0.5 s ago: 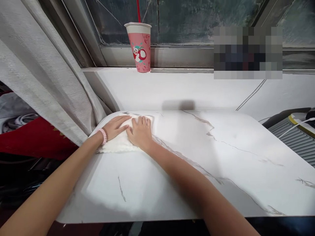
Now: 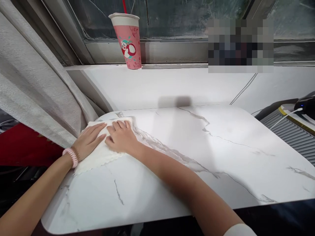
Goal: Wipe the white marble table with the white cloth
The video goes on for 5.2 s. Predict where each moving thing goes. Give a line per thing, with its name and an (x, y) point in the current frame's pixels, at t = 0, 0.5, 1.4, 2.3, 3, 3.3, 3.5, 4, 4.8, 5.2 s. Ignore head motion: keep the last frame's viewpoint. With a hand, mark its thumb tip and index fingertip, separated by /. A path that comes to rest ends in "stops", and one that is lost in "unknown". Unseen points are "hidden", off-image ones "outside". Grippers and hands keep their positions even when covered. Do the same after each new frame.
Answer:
white cloth: (103, 146) (100, 198) (154, 124) (177, 175) (187, 120) (202, 134) (210, 147) (235, 172) (214, 120) (234, 137)
left hand: (104, 133)/(107, 125) (94, 189)/(100, 167) (154, 117)/(152, 110) (174, 161)/(169, 144) (188, 113)/(186, 108) (202, 124)/(196, 116) (215, 140)/(204, 127) (241, 165)/(224, 144) (217, 114)/(211, 106) (239, 132)/(229, 121)
right hand: (107, 136)/(109, 130) (101, 191)/(102, 171) (159, 116)/(155, 112) (180, 159)/(170, 148) (191, 113)/(186, 108) (204, 124)/(197, 117) (216, 137)/(207, 129) (236, 158)/(227, 147) (218, 110)/(212, 105) (240, 129)/(231, 122)

